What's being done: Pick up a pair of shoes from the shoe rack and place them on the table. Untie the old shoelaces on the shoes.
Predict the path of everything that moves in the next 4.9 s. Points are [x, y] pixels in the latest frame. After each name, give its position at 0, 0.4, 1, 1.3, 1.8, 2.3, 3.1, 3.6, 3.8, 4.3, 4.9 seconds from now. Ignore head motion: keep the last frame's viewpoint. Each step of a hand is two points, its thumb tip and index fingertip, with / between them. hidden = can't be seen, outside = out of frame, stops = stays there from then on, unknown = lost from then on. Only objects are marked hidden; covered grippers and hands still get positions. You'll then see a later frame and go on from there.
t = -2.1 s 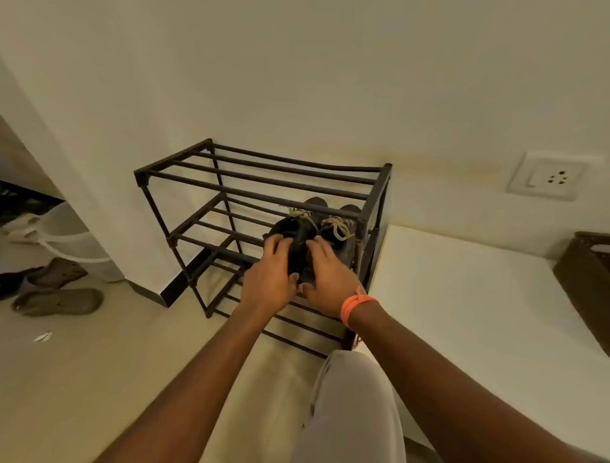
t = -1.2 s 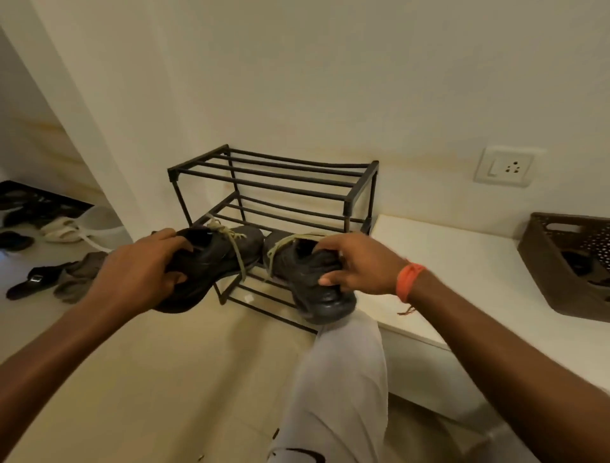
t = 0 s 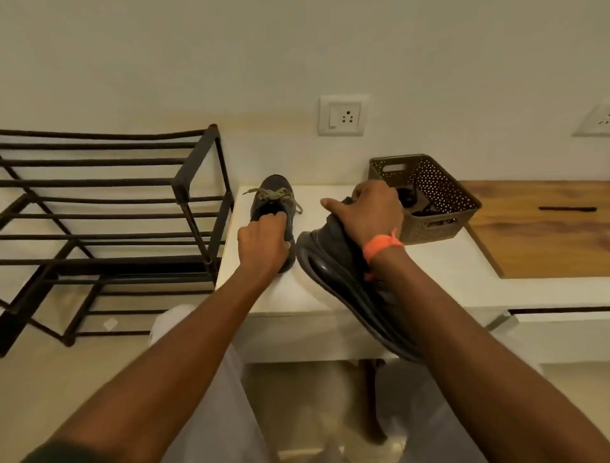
black sneaker: [353, 282] [346, 266] [335, 237] [336, 236] [342, 238] [338, 237] [336, 238] stops
olive shoelace: [354, 254] [369, 268] [337, 227] [337, 227] [341, 222] [335, 223] [331, 211] [336, 219] [334, 217] [332, 224] [331, 226]
left hand: [288, 236]/[281, 225] [334, 264]/[315, 238] [321, 244]/[312, 227] [338, 248]/[316, 227] [332, 231]/[321, 212] [313, 205]/[325, 187] [220, 182]/[219, 174] [325, 192]/[322, 199] [320, 187]/[317, 191] [325, 207]/[321, 197] [329, 194]/[329, 201]
right hand: [321, 198]/[353, 213] [330, 202]/[341, 194] [335, 207]/[337, 193] [344, 254]/[352, 212] [367, 222]/[371, 227] [343, 216]/[353, 209] [329, 233]/[337, 195] [329, 234]/[338, 196] [328, 232]/[332, 197] [341, 239]/[339, 244] [327, 209]/[325, 197]

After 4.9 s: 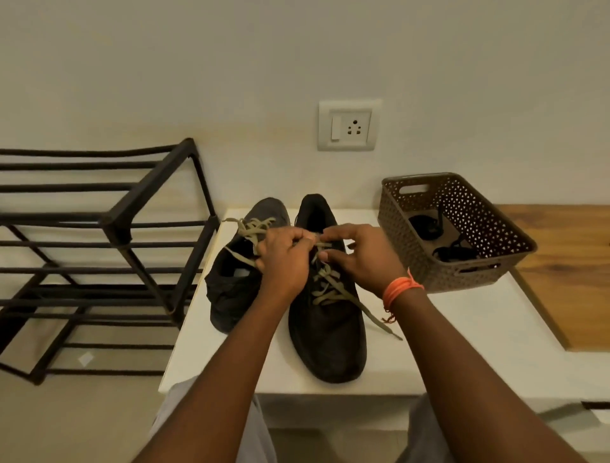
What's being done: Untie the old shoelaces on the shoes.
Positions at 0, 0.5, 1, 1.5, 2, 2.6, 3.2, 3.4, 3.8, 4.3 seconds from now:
olive shoelace: [326, 272] [331, 270] [331, 273] [336, 287] [334, 263] [331, 269] [335, 273] [327, 268] [334, 273] [331, 276]
left hand: [321, 233]/[321, 242] [243, 216]/[239, 215] [285, 233]/[270, 235] [327, 240]/[330, 234] [311, 225]/[310, 226] [309, 217]/[312, 225] [329, 233]/[327, 231] [249, 210]/[244, 207] [324, 234]/[326, 235] [310, 251]/[329, 226]
right hand: [320, 250]/[318, 234] [401, 203]/[391, 203] [368, 279]/[400, 294] [328, 271]/[320, 231] [342, 271]/[351, 241] [337, 276]/[342, 241] [337, 276]/[342, 241] [338, 276]/[342, 241] [338, 276]/[341, 241] [334, 241]/[332, 243]

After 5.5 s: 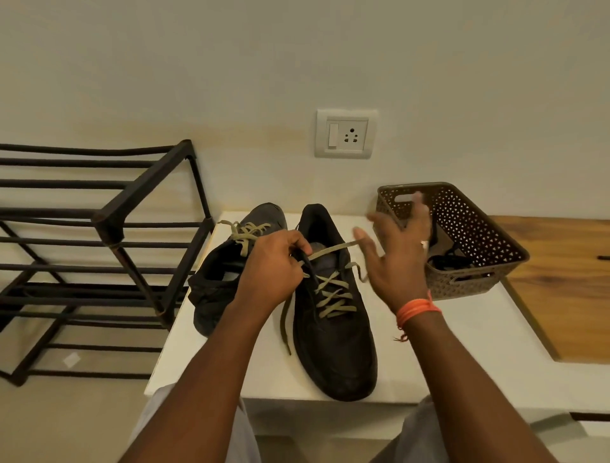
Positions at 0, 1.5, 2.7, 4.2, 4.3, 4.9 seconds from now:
left hand: [288, 258]/[310, 251] [287, 230]/[285, 228] [303, 241]/[298, 202] [312, 245]/[317, 245] stops
right hand: [358, 229]/[363, 220] [354, 245]/[352, 246] [354, 242]/[347, 245] [330, 256]/[328, 261] [381, 229]/[376, 236] [356, 237]/[357, 231]

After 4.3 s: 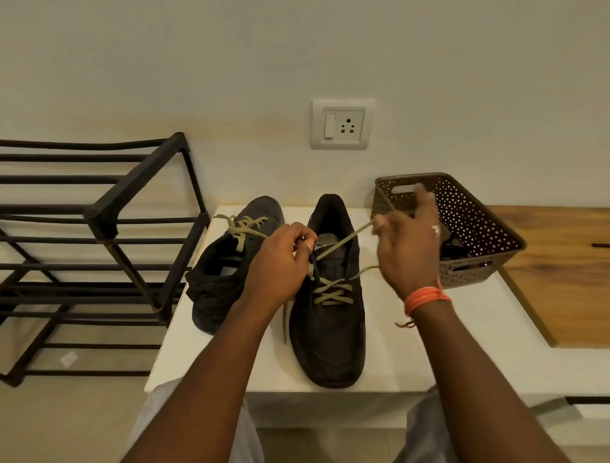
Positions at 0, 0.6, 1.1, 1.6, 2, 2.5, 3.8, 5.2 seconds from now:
olive shoelace: [333, 277] [333, 279] [337, 285] [335, 278] [335, 280] [338, 276] [313, 290] [332, 273]
left hand: [309, 237]/[314, 237] [310, 237]/[315, 236] [331, 270]/[333, 263] [316, 250]/[311, 250] [336, 262]/[328, 264] [333, 264]/[330, 260] [307, 226]/[298, 220] [315, 239]/[302, 240]
right hand: [379, 220]/[374, 228] [355, 229]/[355, 223] [348, 279]/[340, 242] [356, 285]/[353, 249] [348, 283]/[339, 247] [331, 296]/[337, 240] [309, 275]/[312, 272] [348, 233]/[347, 236]

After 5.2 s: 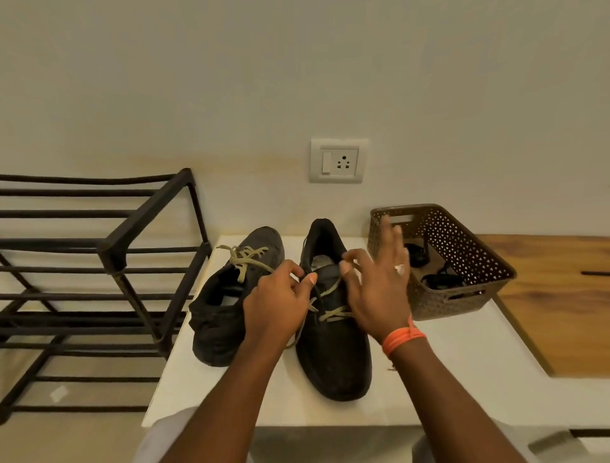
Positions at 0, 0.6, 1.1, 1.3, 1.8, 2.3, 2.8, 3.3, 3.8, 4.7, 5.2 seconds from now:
black sneaker: [332, 310] [330, 310] [331, 310] [335, 310] [336, 310] [322, 297] [324, 299] stops
olive shoelace: [331, 302] [320, 312] [333, 314] [344, 312] [350, 311] [322, 296] [317, 293] [319, 290] [326, 293] [311, 294] [321, 308]
left hand: [314, 268]/[302, 270] [310, 268]/[306, 271] [315, 272]/[309, 261] [335, 299]/[336, 287] [343, 302]/[342, 301] [294, 281]/[293, 264] [269, 256]/[264, 254] [270, 250]/[266, 243] [296, 258]/[295, 257] [264, 250]/[261, 243] [300, 269]/[298, 263]
right hand: [345, 263]/[345, 265] [321, 286]/[319, 280] [345, 287]/[338, 254] [346, 327]/[337, 265] [348, 338]/[340, 279] [337, 327]/[342, 275] [323, 314]/[343, 274] [326, 309]/[344, 273] [329, 312]/[345, 273] stops

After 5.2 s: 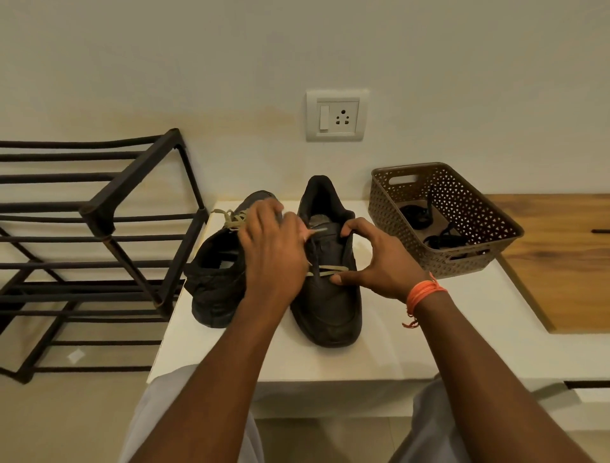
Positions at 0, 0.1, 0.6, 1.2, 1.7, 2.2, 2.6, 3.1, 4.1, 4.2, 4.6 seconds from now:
olive shoelace: [319, 270] [304, 265] [328, 272] [324, 258] [320, 263] [322, 259] [319, 261] [332, 257] [350, 271] [353, 270] [344, 269]
left hand: [297, 231]/[294, 225] [273, 228]/[275, 214] [319, 232]/[304, 205] [306, 231]/[297, 204] [308, 232]/[299, 204] [309, 231]/[300, 205] [304, 232]/[298, 202] [304, 231]/[299, 203] [304, 232]/[300, 204] [305, 232]/[301, 205] [331, 261]/[327, 252]
right hand: [330, 275]/[340, 235] [330, 269]/[338, 235] [333, 255]/[337, 259] [354, 234]/[353, 237] [334, 242]/[338, 250] [340, 244]/[338, 249] [325, 246]/[331, 220] [363, 226]/[358, 228] [379, 227]/[376, 232] [371, 232]/[373, 234] [335, 278]/[329, 243]

